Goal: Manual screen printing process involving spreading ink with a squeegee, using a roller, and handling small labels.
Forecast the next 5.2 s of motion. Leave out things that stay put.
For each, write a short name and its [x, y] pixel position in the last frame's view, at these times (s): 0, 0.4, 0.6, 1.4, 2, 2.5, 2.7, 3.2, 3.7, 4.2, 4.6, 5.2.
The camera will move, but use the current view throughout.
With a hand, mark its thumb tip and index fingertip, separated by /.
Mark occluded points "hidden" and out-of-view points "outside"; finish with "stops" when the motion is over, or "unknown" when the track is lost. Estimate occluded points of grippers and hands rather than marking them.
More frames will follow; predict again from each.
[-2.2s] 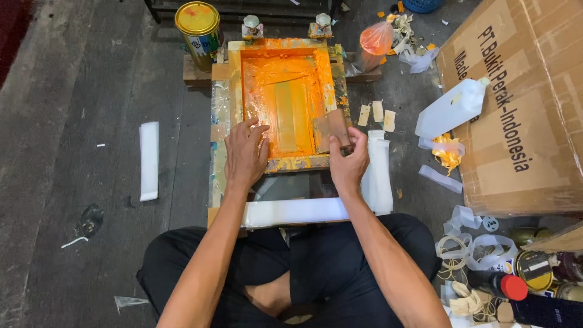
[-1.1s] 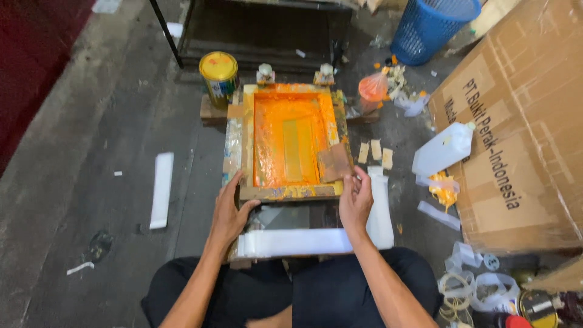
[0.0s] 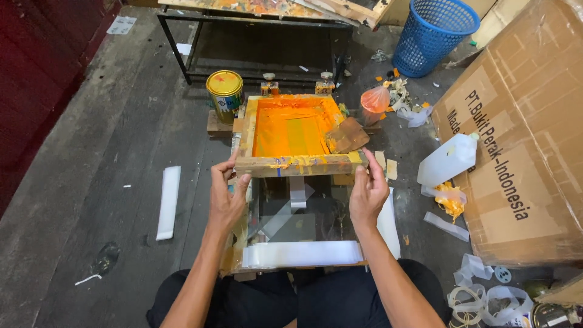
wooden screen printing frame with orange ink: [295, 133] [296, 130] [294, 129] [294, 127] [294, 127] [295, 129] [293, 136] [295, 151] stops
translucent white label strip: [297, 190] [297, 190] [297, 190] [295, 187] [296, 190] [300, 196] [301, 210] [303, 231] [305, 243] [259, 220] [158, 200] [148, 188]
left hand: [252, 175]/[237, 168] [247, 168]/[234, 156] [246, 166]/[233, 153] [243, 162]/[232, 151] [243, 162]/[231, 151] [243, 168]/[233, 157] [247, 182]/[236, 171] [254, 215]/[242, 206] [253, 219]/[241, 205] [258, 208]/[266, 214] [144, 203]/[146, 194] [131, 218]/[128, 205]
right hand: [361, 169]/[367, 151] [368, 173]/[368, 160] [329, 205]/[327, 194] [301, 219]/[298, 211] [303, 226]/[302, 220] [305, 225]/[303, 230] [310, 228]/[301, 230] [317, 237]/[307, 239] [315, 229]/[305, 228] [264, 221]/[256, 216] [163, 198]/[179, 183] [149, 212]/[154, 209]

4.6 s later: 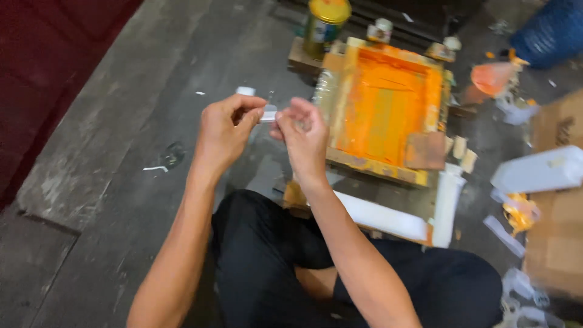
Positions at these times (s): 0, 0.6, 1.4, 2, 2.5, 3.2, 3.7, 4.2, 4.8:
translucent white label strip: [268, 113] [237, 101] [237, 118] [237, 118] [238, 119] [238, 119] hidden hidden hidden
translucent white label strip: hidden hidden hidden hidden hidden hidden [375, 214] [376, 215] [390, 213]
left hand: [259, 112]/[265, 102] [217, 124]/[216, 111] [223, 142]/[222, 139] [226, 157]/[222, 142] [222, 154]/[217, 138] [360, 196]/[362, 188] [366, 207]/[367, 200] [365, 203]/[361, 203] [380, 198]/[374, 199]
right hand: [279, 113]/[292, 102] [232, 124]/[235, 123] [233, 146]/[235, 144] [231, 146]/[235, 143] [236, 140]/[238, 140] [374, 193]/[376, 183] [392, 216]/[399, 207] [395, 217]/[398, 214] [409, 211]/[413, 213]

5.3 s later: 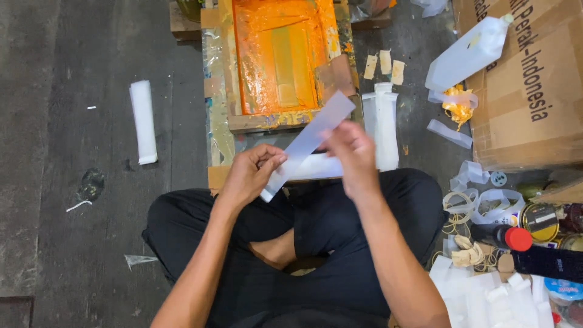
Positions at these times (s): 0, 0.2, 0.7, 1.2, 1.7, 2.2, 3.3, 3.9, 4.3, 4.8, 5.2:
wooden screen printing frame with orange ink: [284, 55] [284, 55] [282, 55] [283, 39] [280, 12] [282, 5] [281, 1] [282, 0] [281, 0] [281, 1] [281, 36]
translucent white label strip: [308, 143] [310, 137] [329, 147] [316, 172] [287, 106] [282, 89] [283, 81] [284, 80] [283, 80] [282, 79] [286, 110]
left hand: [283, 159]/[286, 155] [289, 165]/[293, 157] [252, 135]/[224, 114] [241, 106]/[218, 96] [224, 55]/[198, 48] [219, 38]/[196, 37] [219, 31]/[195, 29] [219, 30]/[195, 28] [218, 30]/[195, 27] [219, 33]/[196, 30] [240, 104]/[218, 94]
right hand: [325, 132]/[329, 126] [313, 134]/[314, 131] [330, 147]/[333, 135] [318, 164]/[318, 151] [304, 118]/[309, 111] [286, 133]/[288, 121] [283, 133]/[288, 119] [282, 132]/[289, 119] [283, 131]/[289, 117] [283, 132]/[287, 118] [297, 142]/[295, 137]

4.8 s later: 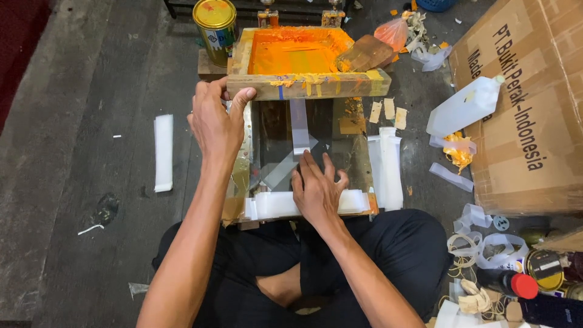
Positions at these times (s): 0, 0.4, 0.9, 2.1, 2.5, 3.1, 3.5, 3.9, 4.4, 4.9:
wooden screen printing frame with orange ink: [303, 62] [301, 88] [298, 98] stops
wooden squeegee: [365, 54] [365, 54] [365, 54] [295, 47] [297, 49] [297, 103] [295, 123] [298, 75] [295, 47] [303, 106]
translucent white label strip: [300, 125] [302, 152] hidden hidden hidden hidden hidden hidden hidden hidden
left hand: [252, 87]/[232, 83] [261, 144]/[242, 134] [264, 166]/[245, 153] [278, 81]/[283, 74] [275, 80]/[279, 71] [280, 127]/[284, 118] [283, 143]/[284, 136] [282, 105]/[283, 95] [277, 81]/[281, 73] [282, 125]/[283, 120]
right hand: [297, 171]/[301, 157] [311, 181]/[309, 176] [312, 176]/[312, 168] [305, 77]/[302, 66] [309, 80]/[302, 71] [313, 126]/[305, 118] [313, 143]/[308, 132] [312, 109]/[305, 96] [308, 80]/[302, 71] [315, 127]/[307, 117]

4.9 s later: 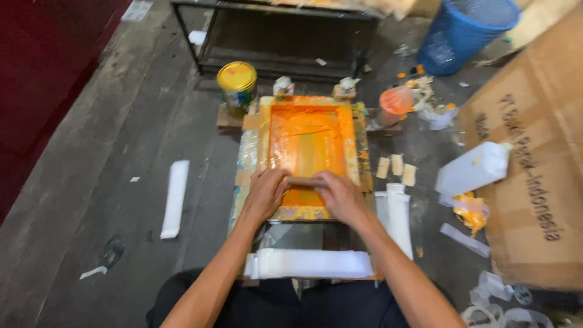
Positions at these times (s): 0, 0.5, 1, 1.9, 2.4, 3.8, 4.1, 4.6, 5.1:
wooden squeegee: [305, 183] [308, 191] [304, 138] [306, 198] [303, 138] [302, 158] [302, 143] [304, 183] [306, 201]
left hand: [289, 184]/[290, 179] [290, 196]/[290, 194] [286, 143]/[290, 137] [289, 199]/[292, 197] [286, 143]/[292, 137] [286, 163]/[292, 156] [282, 144]/[289, 140] [287, 185]/[292, 181] [288, 204]/[293, 202]
right hand: [321, 190]/[313, 180] [325, 203]/[317, 192] [314, 145]/[310, 136] [320, 204]/[314, 195] [315, 144]/[311, 136] [317, 162]/[311, 155] [316, 146]/[307, 140] [317, 187]/[312, 182] [323, 207]/[314, 200]

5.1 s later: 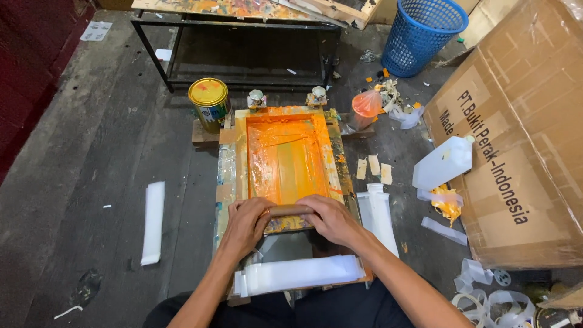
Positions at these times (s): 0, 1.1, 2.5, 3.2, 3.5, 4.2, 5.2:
wooden squeegee: [289, 210] [287, 196] [284, 177] [288, 206] [283, 164] [288, 195] [282, 150]
left hand: [271, 215]/[276, 212] [267, 200]/[272, 194] [265, 179]/[269, 173] [270, 209]/[276, 203] [266, 167]/[270, 158] [269, 198]/[272, 193] [263, 153]/[268, 148]
right hand: [306, 215]/[297, 208] [301, 197]/[292, 192] [292, 180]/[290, 173] [297, 209]/[294, 201] [294, 167]/[289, 161] [302, 197]/[296, 194] [297, 153]/[289, 146]

